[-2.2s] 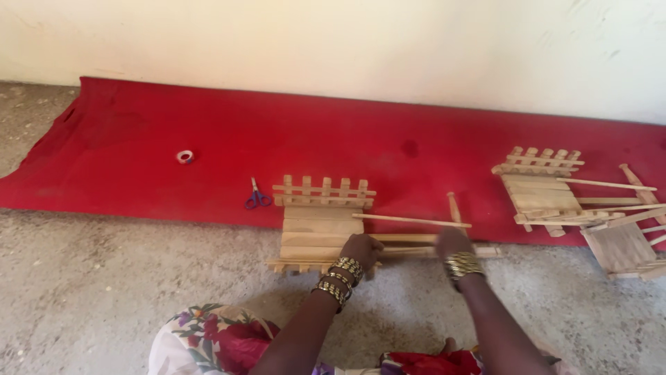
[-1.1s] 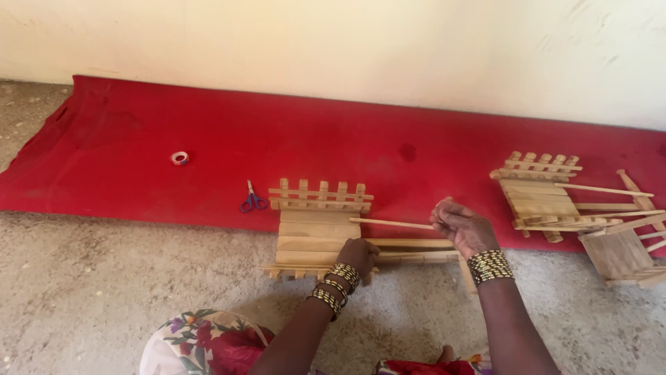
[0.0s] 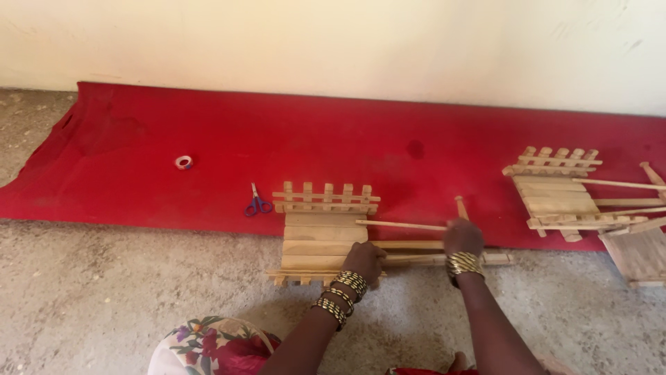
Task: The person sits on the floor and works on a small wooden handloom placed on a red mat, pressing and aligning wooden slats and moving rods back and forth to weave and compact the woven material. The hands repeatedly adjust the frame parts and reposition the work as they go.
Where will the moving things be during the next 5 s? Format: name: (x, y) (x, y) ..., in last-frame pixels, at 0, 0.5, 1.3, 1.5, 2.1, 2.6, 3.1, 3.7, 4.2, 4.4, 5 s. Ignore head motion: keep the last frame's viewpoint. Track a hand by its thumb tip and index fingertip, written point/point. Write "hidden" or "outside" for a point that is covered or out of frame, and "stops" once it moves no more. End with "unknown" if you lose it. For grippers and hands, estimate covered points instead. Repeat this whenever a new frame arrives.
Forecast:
small brown piece of sandpaper: hidden hidden hidden hidden hidden hidden (382, 261) (376, 260) (372, 258) (368, 253) (359, 237)
left hand: (381, 259)/(384, 257) (380, 260)/(384, 257) (381, 267)/(386, 262) (380, 260)/(384, 257) (378, 277)/(377, 265) (379, 256)/(380, 257) (380, 261)/(379, 259) (363, 246)/(366, 248) (355, 233)/(353, 241) (358, 235)/(356, 243) (363, 236)/(361, 242)
right hand: (447, 220)/(450, 229) (399, 225)/(402, 225) (386, 224)/(387, 225) (412, 223)/(417, 231) (369, 219)/(368, 220) (436, 251)/(438, 251) (383, 267)/(388, 262) (465, 244)/(470, 246) (370, 266)/(373, 263) (422, 251)/(429, 253) (429, 221)/(436, 228)

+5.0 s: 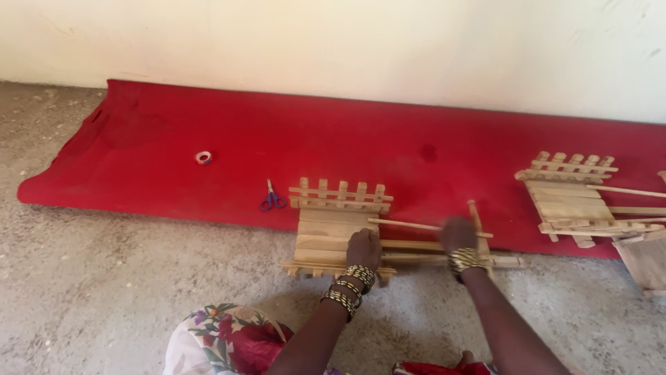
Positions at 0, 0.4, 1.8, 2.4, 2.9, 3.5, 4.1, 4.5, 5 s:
small brown piece of sandpaper: (371, 232) (365, 222) hidden (397, 260) hidden hidden hidden hidden hidden
left hand: (375, 231)/(372, 237) (362, 226)/(349, 217) (380, 238)/(375, 235) (378, 259)/(371, 256) (377, 260)/(369, 256) (377, 264)/(370, 257) (362, 246)/(357, 250) (321, 251)/(319, 244) (318, 249)/(310, 240)
right hand: (441, 219)/(447, 226) (364, 219)/(365, 216) (401, 262)/(411, 260) (398, 262)/(397, 260) (485, 249)/(487, 248) (415, 258)/(417, 262) (390, 257)/(394, 257) (377, 246)/(380, 249) (335, 233)/(338, 234)

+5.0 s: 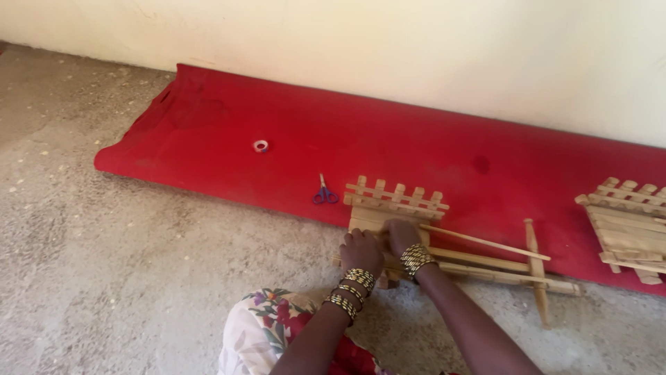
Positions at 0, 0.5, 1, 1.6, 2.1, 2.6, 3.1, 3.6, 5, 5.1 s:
small brown piece of sandpaper: hidden hidden hidden hidden (388, 247) (383, 254) (378, 262) (373, 269) (387, 271) (376, 268)
left hand: (373, 249)/(365, 239) (375, 247)/(367, 238) (375, 248)/(368, 242) (373, 245)/(366, 219) (377, 251)/(369, 243) (370, 253)/(359, 252) (358, 228)/(365, 236) (366, 274)/(364, 269) (365, 276)/(374, 270) (363, 276)/(373, 270)
right hand: (388, 235)/(390, 237) (369, 213)/(368, 210) (415, 227)/(421, 227) (388, 215)/(390, 219) (386, 257)/(385, 254) (419, 264)/(417, 263) (379, 269)/(377, 273) (383, 270)/(377, 272) (394, 276)/(387, 277) (388, 274)/(380, 273)

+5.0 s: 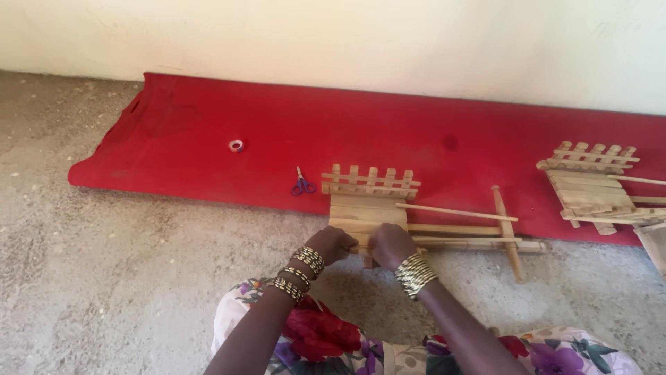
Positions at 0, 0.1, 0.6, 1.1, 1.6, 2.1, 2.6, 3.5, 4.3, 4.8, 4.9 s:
small brown piece of sandpaper: (367, 245) (357, 243) (383, 240) hidden hidden hidden hidden hidden hidden hidden hidden
left hand: (347, 252)/(356, 246) (346, 253)/(354, 246) (350, 250)/(362, 241) (351, 237)/(355, 227) (344, 228)/(347, 206) (342, 229)/(342, 202) (334, 217)/(323, 189) (342, 226)/(343, 208) (340, 222)/(341, 206) (333, 202)/(332, 191) (333, 201)/(331, 192)
right hand: (374, 248)/(367, 250) (368, 247)/(360, 247) (385, 239)/(385, 245) (386, 215)/(392, 217) (360, 203)/(358, 200) (384, 201)/(383, 199) (336, 204)/(334, 200) (366, 228)/(364, 228) (374, 228)/(373, 230) (335, 203)/(334, 200) (337, 204)/(335, 200)

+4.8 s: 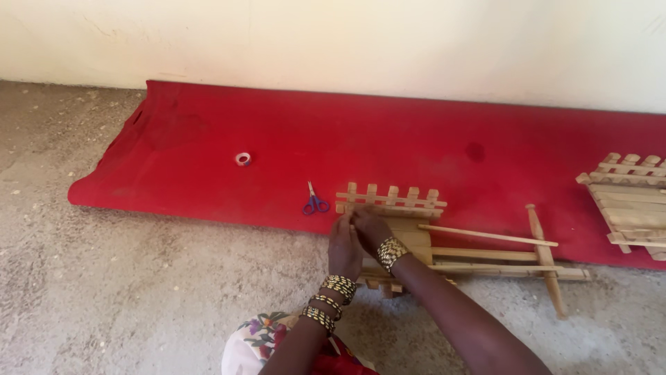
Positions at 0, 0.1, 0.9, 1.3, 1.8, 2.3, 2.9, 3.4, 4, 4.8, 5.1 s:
small brown piece of sandpaper: hidden hidden hidden hidden hidden (402, 271) (411, 281) hidden hidden hidden hidden
left hand: (352, 226)/(350, 213) (352, 225)/(349, 214) (361, 226)/(357, 216) (357, 224)/(354, 215) (373, 238)/(370, 236) (397, 261)/(395, 257) (395, 261)/(390, 264) (397, 259)/(389, 267) (354, 235)/(360, 241) (360, 241)/(360, 246) (359, 243)/(359, 241)
right hand: (353, 224)/(352, 220) (355, 225)/(353, 220) (430, 222)/(428, 219) (361, 222)/(356, 215) (400, 254)/(394, 257) (409, 279)/(405, 278) (425, 285)/(418, 290) (434, 276)/(439, 286) (345, 272)/(349, 274) (374, 251)/(372, 254) (409, 247)/(408, 246)

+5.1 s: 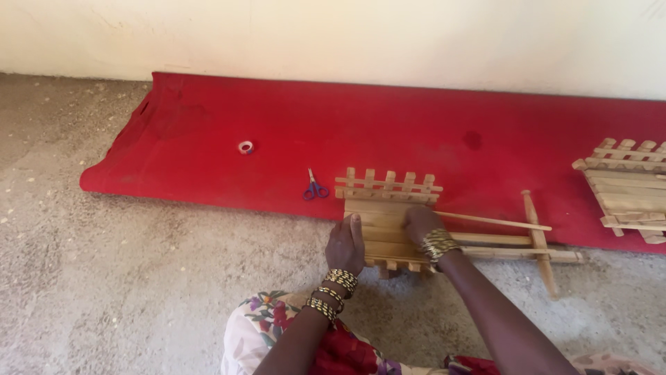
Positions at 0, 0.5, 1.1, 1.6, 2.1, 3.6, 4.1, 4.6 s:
left hand: (354, 219)/(355, 218) (356, 218)/(352, 211) (351, 215)/(346, 207) (357, 216)/(352, 206) (355, 215)/(358, 210) (371, 239)/(366, 236) (368, 239)/(363, 208) (368, 232)/(367, 197)
right hand: (405, 227)/(405, 226) (360, 215)/(362, 212) (369, 208)/(368, 211) (412, 242)/(409, 245) (399, 224)/(397, 225) (403, 201)/(404, 209) (371, 205)/(363, 200) (376, 204)/(370, 203)

